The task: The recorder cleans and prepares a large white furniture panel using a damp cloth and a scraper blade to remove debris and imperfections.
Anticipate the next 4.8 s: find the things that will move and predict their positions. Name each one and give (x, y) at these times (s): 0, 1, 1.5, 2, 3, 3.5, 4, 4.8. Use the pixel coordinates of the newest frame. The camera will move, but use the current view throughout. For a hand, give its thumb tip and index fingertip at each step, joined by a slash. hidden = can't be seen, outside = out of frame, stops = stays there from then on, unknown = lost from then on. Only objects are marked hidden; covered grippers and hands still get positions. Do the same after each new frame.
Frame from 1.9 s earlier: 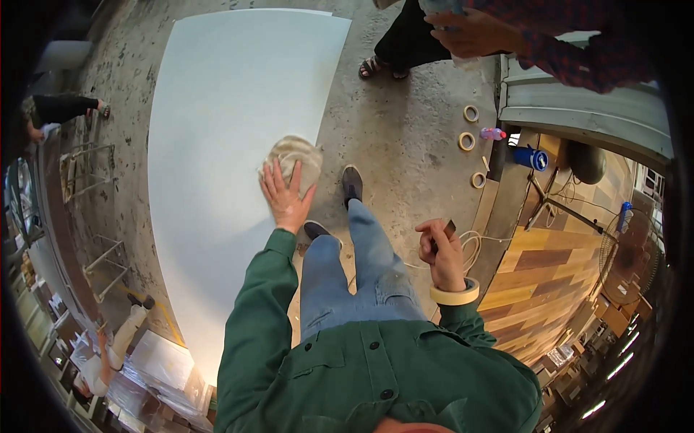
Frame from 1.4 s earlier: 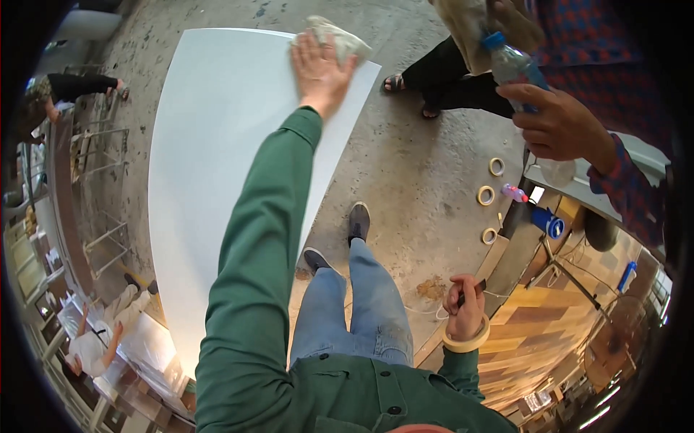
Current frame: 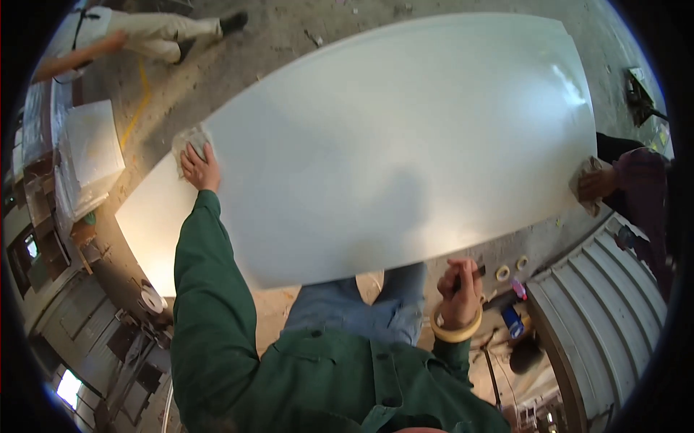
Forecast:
beige cleaning cloth: (192, 146) (202, 271) (176, 271) (191, 267) (248, 116) (148, 167) (163, 278) (146, 251)
small dark scraper blade: (479, 272) (362, 333) (212, 305) (158, 299) (246, 285) (184, 270) (160, 252) (139, 235)
left hand: (211, 142)/(191, 137) (221, 268)/(204, 265) (192, 277)/(176, 273) (203, 283)/(188, 268) (259, 142)/(254, 117) (157, 173)/(147, 162) (165, 279)/(159, 274) (151, 256)/(142, 250)
right hand: (470, 264)/(456, 265) (353, 320)/(342, 318) (211, 296)/(213, 295) (160, 294)/(166, 295) (243, 274)/(239, 273) (184, 264)/(185, 264) (140, 263)/(144, 266) (139, 236)/(140, 235)

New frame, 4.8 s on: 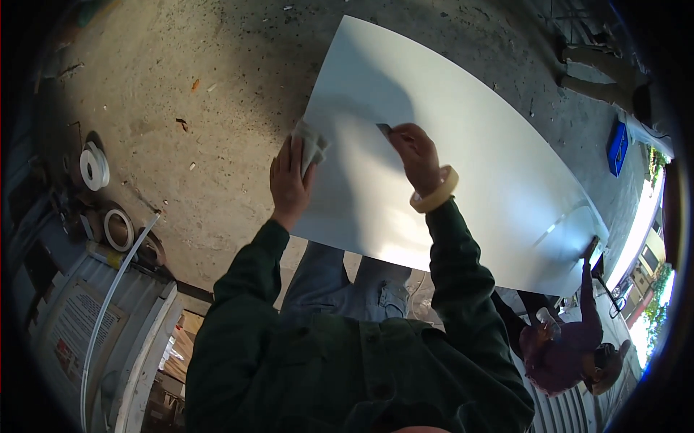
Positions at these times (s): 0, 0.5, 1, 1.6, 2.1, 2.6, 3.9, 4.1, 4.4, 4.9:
beige cleaning cloth: (310, 145) (307, 172) (379, 48) (489, 228) (408, 59) (395, 43) (310, 162) (283, 108) (281, 126) (286, 135)
small dark scraper blade: (385, 130) (351, 71) (434, 203) (474, 290) hidden hidden hidden hidden hidden hidden
large white panel: (477, 173) (477, 173) (477, 173) (477, 173) (477, 173) (479, 187) (466, 206) (477, 177) (459, 208) (456, 216)
left hand: (314, 161)/(298, 134) (309, 190)/(293, 164) (391, 77)/(386, 47) (472, 251)/(492, 235) (408, 76)/(416, 44) (402, 56)/(403, 26) (301, 165)/(320, 156) (301, 144)/(296, 110) (302, 126)/(288, 98) (306, 127)/(301, 119)
right hand: (394, 137)/(392, 135) (364, 79)/(364, 74) (436, 215)/(436, 206) (472, 291)/(472, 289) (361, 250)/(356, 247) (300, 227)/(291, 223) (298, 269)/(292, 266) (297, 268)/(294, 266) (296, 269)/(292, 267) (296, 276)/(295, 273)

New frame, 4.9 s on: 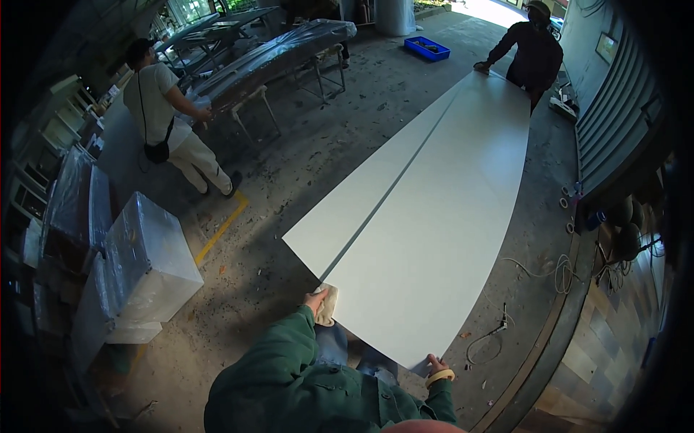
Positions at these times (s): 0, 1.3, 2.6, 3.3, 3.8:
beige cleaning cloth: (326, 304) (327, 303) hidden (246, 265) (272, 285)
large white panel: (448, 216) (456, 219) (370, 178) (360, 185) (372, 212)
left hand: (327, 289)/(324, 292) (330, 289)/(319, 294) (300, 307)/(297, 298) (251, 235)/(259, 242) (280, 257)/(287, 271)
right hand: (430, 354)/(433, 358) (424, 363)/(426, 369) (289, 310)/(293, 300) (318, 300)/(326, 311) (352, 322)/(347, 328)

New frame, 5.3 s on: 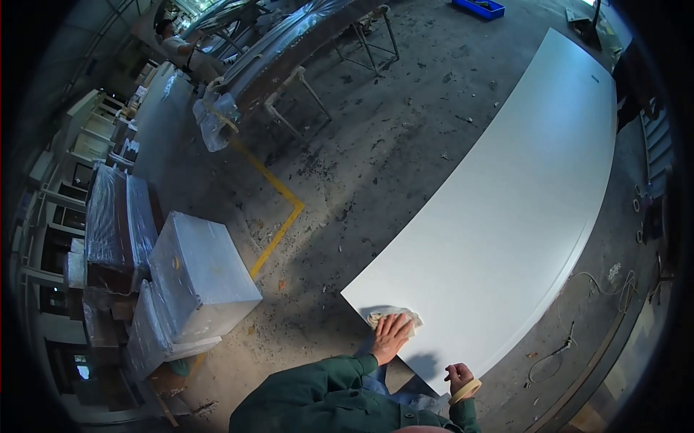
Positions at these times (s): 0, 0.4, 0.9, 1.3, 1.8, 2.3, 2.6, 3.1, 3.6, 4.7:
beige cleaning cloth: (393, 318) (505, 293) (505, 303) (509, 297) (570, 190) (554, 216) (551, 219) (533, 243) (513, 266) (534, 239)
small dark scraper blade: hidden hidden (559, 357) (585, 282) (596, 194) (583, 157) (577, 169) (559, 201) (542, 239) (574, 188)
left hand: (405, 336)/(409, 318) (513, 313)/(522, 294) (510, 322)/(522, 303) (511, 317)/(526, 298) (574, 210)/(583, 192) (558, 232)/(566, 216) (556, 235)/(563, 218) unknown
right hand: (450, 368)/(448, 371) (500, 373)/(499, 374) (557, 361)/(556, 361) (586, 286)/(581, 283) (597, 197)/(593, 197) (586, 161)/(584, 166) (581, 172)/(579, 175) (563, 205)/(563, 207) (547, 242)/(547, 245) (577, 193)/(573, 195)

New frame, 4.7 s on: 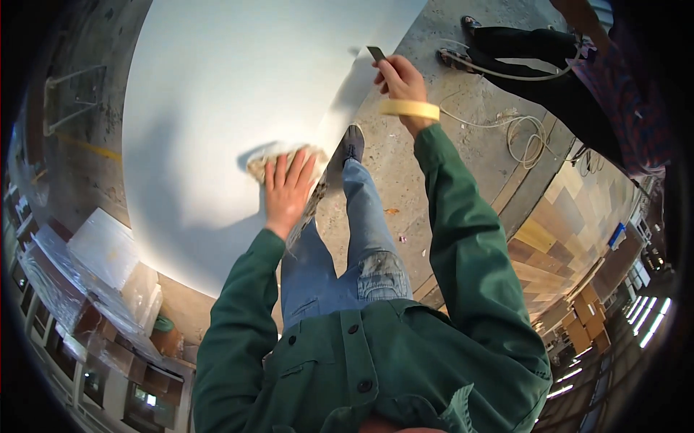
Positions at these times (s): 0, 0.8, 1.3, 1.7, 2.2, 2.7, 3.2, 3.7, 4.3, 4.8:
beige cleaning cloth: (286, 161) (255, 261) (248, 266) (214, 283) (219, 272) (230, 268) (195, 252) (196, 258) (192, 247) (140, 234)
small dark scraper blade: (376, 54) (279, 217) (293, 181) (257, 273) (281, 284) (302, 293) (290, 297) (284, 290) (268, 281) (166, 251)
left hand: (310, 180)/(311, 155) (272, 270)/(272, 260) (260, 276)/(264, 268) (213, 290)/(209, 280) (258, 290)/(262, 286) (256, 293)/(266, 292) (205, 268)/(218, 268) (215, 270)/(222, 267) (190, 259)/(206, 259) (129, 230)/(135, 221)
right hand: (381, 63)/(374, 67) (287, 220)/(290, 218) (296, 190)/(300, 186) (262, 277)/(265, 277) (281, 296)/(282, 297) (302, 294)/(300, 295) (287, 300)/(284, 298) (282, 295)/(282, 294) (266, 286)/(266, 285) (169, 255)/(170, 254)

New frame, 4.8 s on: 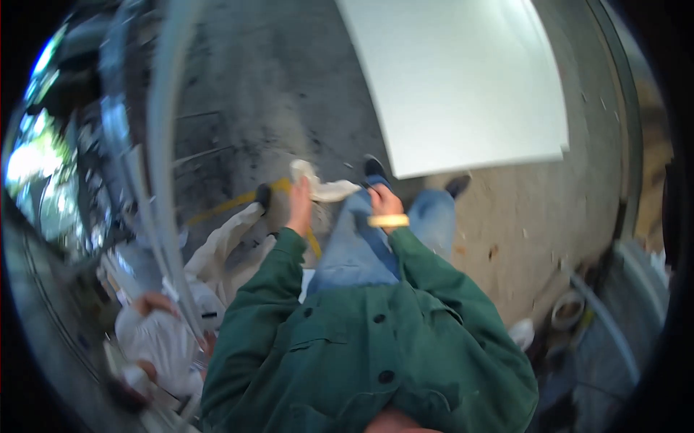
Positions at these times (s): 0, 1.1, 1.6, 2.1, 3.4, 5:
beige cleaning cloth: (319, 184) (314, 195) (330, 337) (347, 295) (358, 104) (374, 46)
small dark scraper blade: (367, 186) (474, 172) (379, 124) (404, 179) hidden (387, 210)
left hand: (301, 176)/(306, 174) (282, 207)/(292, 197) (326, 350)/(325, 340) (335, 310)/(335, 298) (385, 155)/(396, 133) (350, 93)/(378, 83)
right hand: (372, 188)/(373, 189) (476, 173)/(472, 170) (382, 129)/(385, 128) (400, 185)/(403, 188) (432, 244)/(427, 245) (377, 205)/(377, 200)

